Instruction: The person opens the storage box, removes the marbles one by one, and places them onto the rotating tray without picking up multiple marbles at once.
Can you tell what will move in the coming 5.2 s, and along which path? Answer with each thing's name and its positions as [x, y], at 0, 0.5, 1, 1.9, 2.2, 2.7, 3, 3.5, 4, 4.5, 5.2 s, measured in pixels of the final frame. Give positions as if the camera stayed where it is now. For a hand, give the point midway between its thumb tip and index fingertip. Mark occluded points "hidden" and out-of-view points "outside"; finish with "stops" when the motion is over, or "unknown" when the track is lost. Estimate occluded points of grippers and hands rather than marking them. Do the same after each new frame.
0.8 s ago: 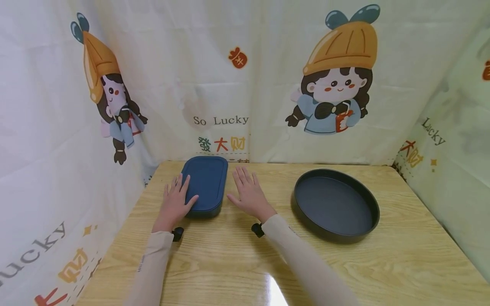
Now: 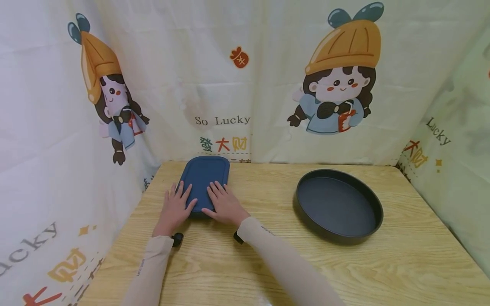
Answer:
dark blue storage box: [199, 214] [210, 216] [230, 218] [254, 222] [256, 223] [258, 224] [259, 223] stops
dark blue box lid: [204, 184] [213, 184] [230, 186] [252, 188] [254, 189] [255, 189] [256, 189] [256, 190] [256, 189] stops
left hand: [191, 194] [204, 198] [224, 200] [248, 204] unknown

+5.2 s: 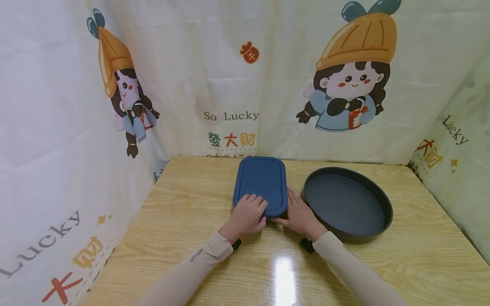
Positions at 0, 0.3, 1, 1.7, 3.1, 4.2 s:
dark blue storage box: [269, 218] [271, 215] [267, 202] [259, 189] stops
dark blue box lid: [260, 184] [261, 183] [258, 172] [243, 158] [202, 175] [207, 185]
left hand: [266, 212] [265, 208] [257, 195] [233, 175] [181, 187] [186, 210]

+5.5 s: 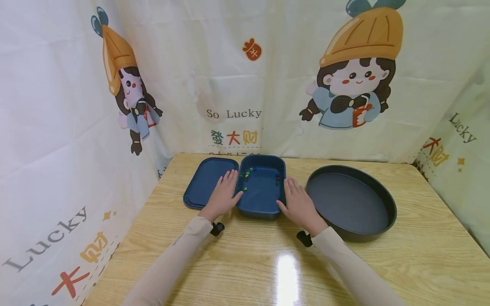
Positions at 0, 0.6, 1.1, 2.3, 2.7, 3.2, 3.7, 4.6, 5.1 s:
dark blue storage box: [261, 186] [263, 188] [269, 197] [271, 199] [270, 199] [270, 198] [271, 199] [271, 199] hidden
dark amber marble: [246, 180] [246, 180] [246, 180] [246, 180] [249, 187] [249, 189] [248, 191] [262, 177] [300, 167]
left hand: [239, 183] [243, 190] [248, 200] [246, 200] stops

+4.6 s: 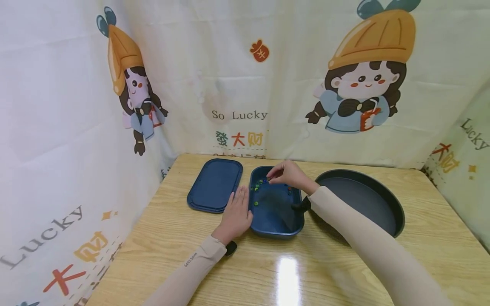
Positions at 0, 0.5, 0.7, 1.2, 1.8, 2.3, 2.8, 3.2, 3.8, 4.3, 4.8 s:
dark amber marble: [269, 181] [308, 172] [325, 172] [349, 181] [347, 188] stops
right hand: [268, 181] [309, 173] [327, 172] [351, 181] [349, 190] [350, 191] [349, 188] [349, 176] [327, 156] [287, 164] [261, 179]

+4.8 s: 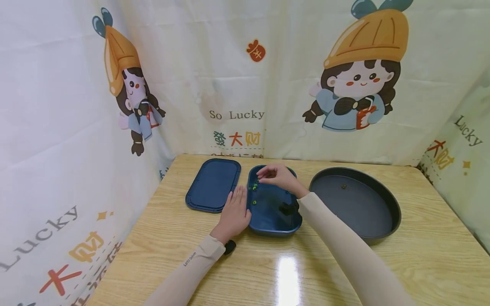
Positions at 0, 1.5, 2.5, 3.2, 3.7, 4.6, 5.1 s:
yellow-green marble: [254, 201] [253, 201] [255, 194] [285, 177] [320, 174] [354, 190] [357, 191]
right hand: [259, 179] [252, 205] [254, 197] [285, 180] [322, 176] [356, 194] [361, 194]

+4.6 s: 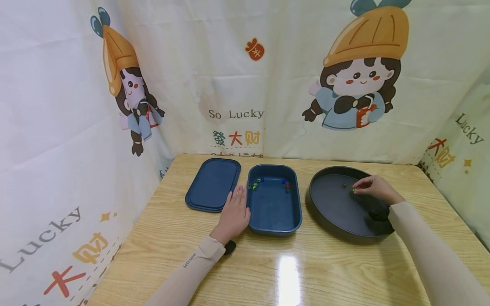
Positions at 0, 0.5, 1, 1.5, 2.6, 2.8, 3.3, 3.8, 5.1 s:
yellow-green marble: [254, 187] [254, 187] [254, 187] [254, 187] [254, 187] [254, 187] [254, 187] [254, 188] [258, 177]
right hand: [356, 193] [361, 193] [360, 194] [361, 188] [279, 163] [268, 167] [258, 180] [256, 189] [258, 179]

